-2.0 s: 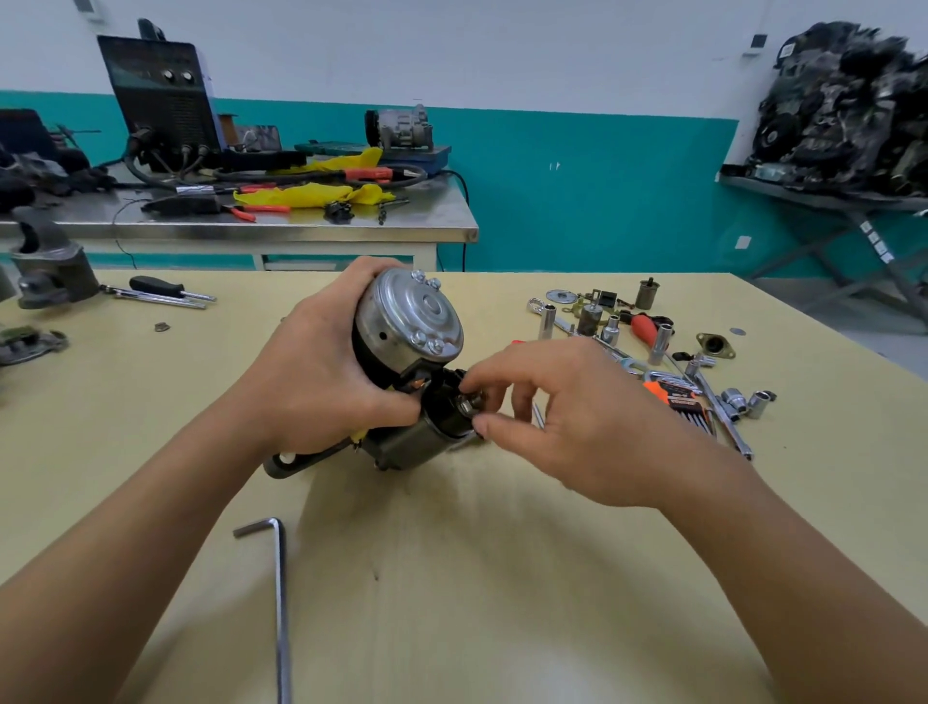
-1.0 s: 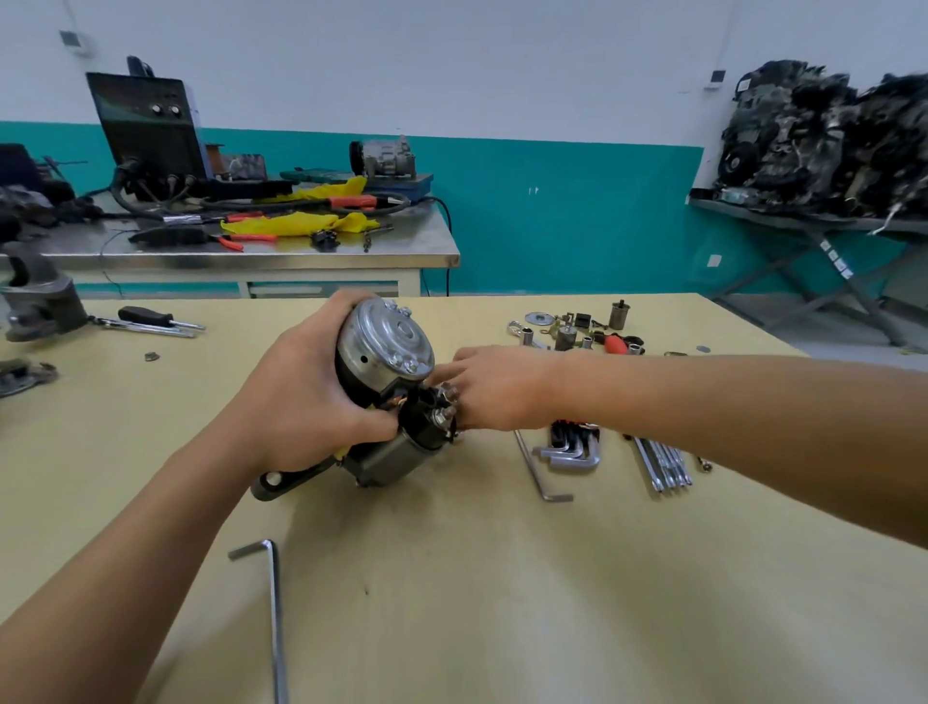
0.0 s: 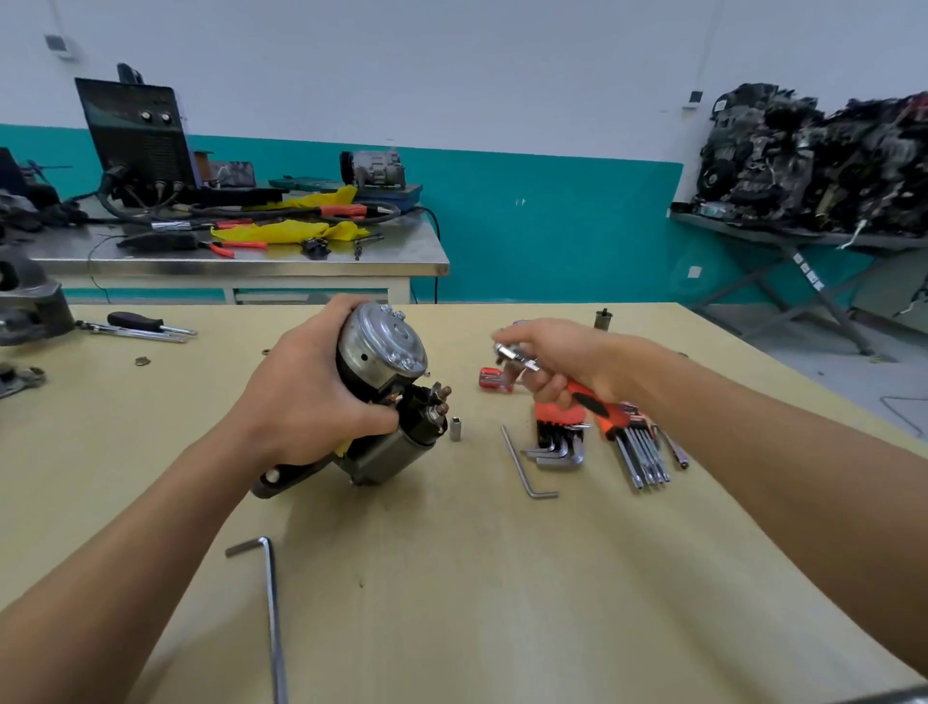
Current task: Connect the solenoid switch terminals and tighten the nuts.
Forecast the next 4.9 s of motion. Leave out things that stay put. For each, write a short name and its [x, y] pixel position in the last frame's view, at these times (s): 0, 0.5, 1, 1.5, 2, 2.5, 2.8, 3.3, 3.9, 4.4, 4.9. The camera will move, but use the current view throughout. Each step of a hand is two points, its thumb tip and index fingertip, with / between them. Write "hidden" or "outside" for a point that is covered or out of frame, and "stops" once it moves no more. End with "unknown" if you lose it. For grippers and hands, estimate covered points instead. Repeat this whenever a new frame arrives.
starter motor with solenoid: [377, 392] [428, 392] [441, 390] [439, 388] [423, 390] stops
ratchet wrench with red and black handle: [563, 383] [766, 403] [710, 411] [563, 475] [540, 510] [559, 505] [549, 495] [533, 495] [576, 411] [547, 425] [566, 437]
short chrome socket: [676, 417] [676, 417] [673, 420] [508, 491] [474, 509] [469, 495] [469, 495] [467, 494] [504, 370] [481, 396] [491, 392]
solenoid terminal hex nut: [432, 417] [484, 409] [496, 410] [493, 406] [479, 407] [478, 405] [477, 404] [476, 402] [476, 401] [475, 405] [475, 410]
left hand: [395, 415]/[392, 307] [451, 416]/[440, 304] [461, 413]/[450, 309] [460, 411]/[451, 309] [444, 410]/[437, 311] [443, 405]/[431, 304] [443, 402]/[431, 304] [442, 399]/[427, 308] [443, 397]/[425, 299] [442, 397]/[427, 306] [440, 410]/[432, 311]
right hand: [489, 339]/[509, 380] [686, 393]/[721, 403] [678, 430]/[667, 418] [504, 490]/[534, 500] [476, 505]/[513, 517] [480, 453]/[487, 494] [476, 447]/[482, 483] [466, 456]/[482, 490] [515, 350]/[507, 356] [489, 386]/[499, 400] [492, 372]/[511, 395]

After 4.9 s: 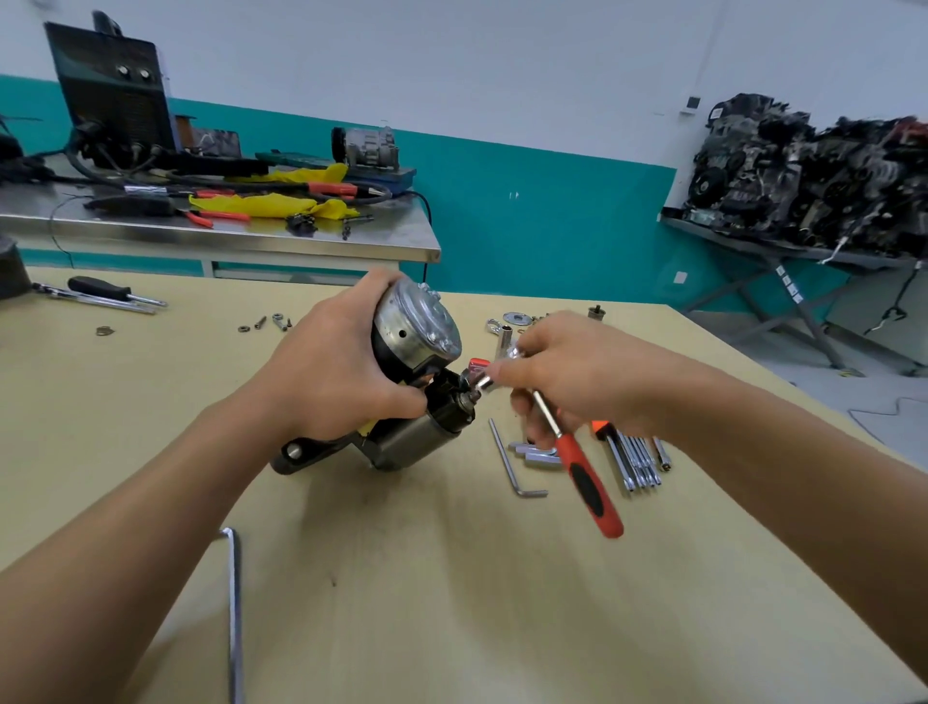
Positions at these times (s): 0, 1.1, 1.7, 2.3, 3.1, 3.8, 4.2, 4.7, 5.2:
ratchet wrench with red and black handle: [560, 434] [530, 393] [541, 446] [510, 408] [565, 377] [533, 389] [522, 271] [518, 306] [569, 317]
short chrome socket: [483, 382] [470, 391] [469, 391] [462, 400] [498, 373] [473, 392] stops
long deep chrome socket: [505, 341] [505, 341] [505, 341] [505, 341] [505, 341] [505, 341] [505, 341] [498, 329] [491, 315]
solenoid terminal hex nut: [465, 401] [455, 416] [455, 418] [445, 428] stops
left hand: [428, 399]/[425, 292] [414, 400]/[428, 293] [419, 403]/[427, 299] [405, 407]/[432, 296] stops
right hand: [486, 361]/[504, 387] [472, 394]/[502, 394] [460, 385]/[486, 410] [456, 404]/[480, 389] [510, 337]/[503, 367] [484, 360]/[478, 374] [474, 312]/[511, 289] [515, 346]/[504, 337] [495, 317]/[469, 300]

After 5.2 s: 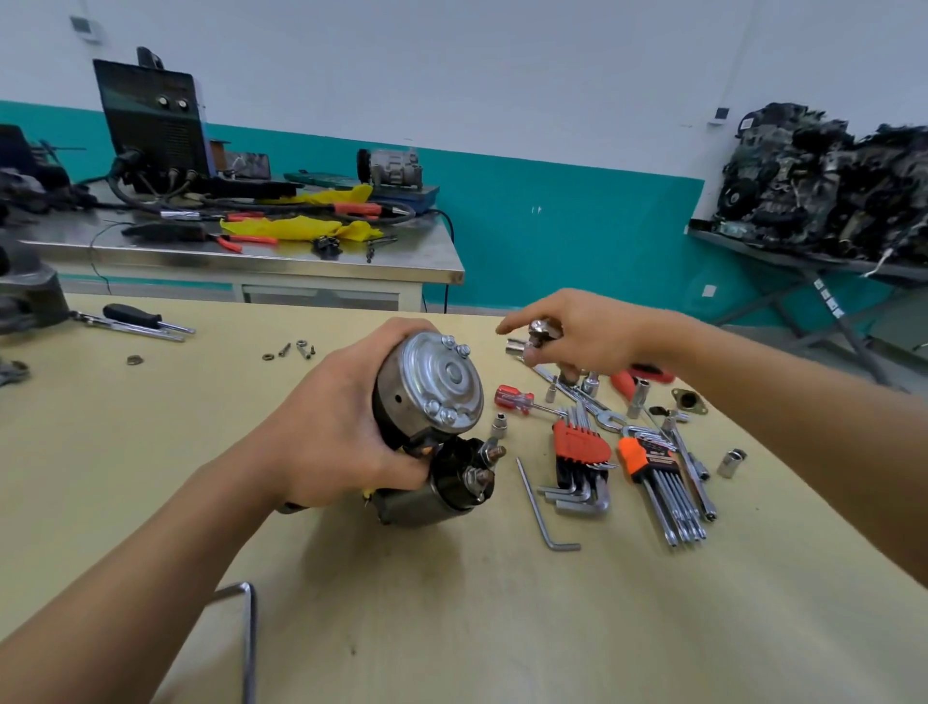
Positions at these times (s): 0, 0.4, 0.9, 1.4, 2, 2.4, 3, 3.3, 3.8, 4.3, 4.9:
starter motor with solenoid: [418, 431] [419, 435] [420, 434] [402, 424] stops
ratchet wrench with red and black handle: [603, 353] [611, 458] [590, 497] [590, 459] [558, 484] [538, 493] [580, 462] [574, 465] [621, 451] [579, 418] [534, 382]
long deep chrome socket: [519, 350] [535, 426] [501, 472] [501, 473] [495, 473] [492, 474] [497, 473] [496, 471] [517, 439] [478, 453] [476, 457]
solenoid terminal hex nut: [474, 479] [477, 480] [478, 480] [460, 461] [456, 462] [453, 459] [455, 461] [456, 461] [457, 460] hidden hidden
left hand: [435, 461]/[456, 344] [430, 462]/[458, 345] [433, 463]/[462, 343] [415, 451]/[435, 330] [414, 452]/[429, 334] stops
right hand: [523, 352]/[496, 333] [518, 430]/[530, 410] [488, 483]/[492, 444] [526, 412]/[509, 434] [516, 429]/[492, 430] [508, 441]/[496, 433] [515, 429]/[487, 439] [504, 426]/[481, 440] [498, 393]/[526, 414] [480, 430]/[510, 439] [472, 466]/[530, 435]

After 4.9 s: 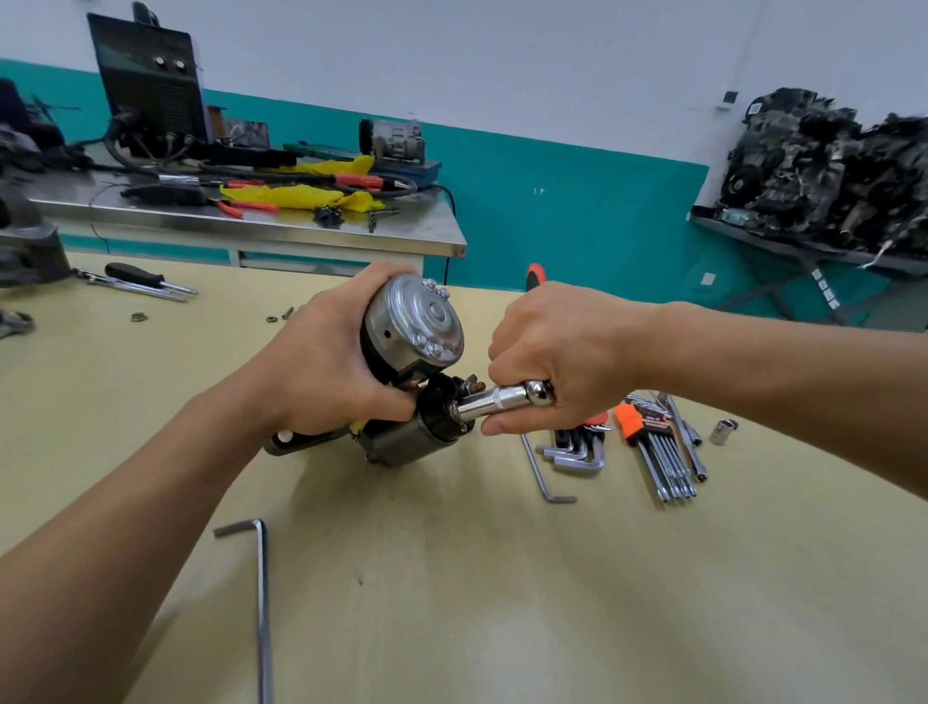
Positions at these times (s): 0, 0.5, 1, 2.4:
starter motor with solenoid: [403, 372] [404, 371] [404, 373] [369, 396]
ratchet wrench with red and black handle: [538, 337] [533, 365] [537, 370] [571, 476]
long deep chrome socket: [480, 405] [477, 402] [481, 400] [519, 407]
left hand: [416, 401]/[434, 281] [423, 397]/[435, 284] [425, 403]/[433, 280] [413, 399]/[438, 356]
right hand: [475, 415]/[532, 388] [462, 416]/[536, 401] [454, 410]/[538, 410] [542, 398]/[541, 405]

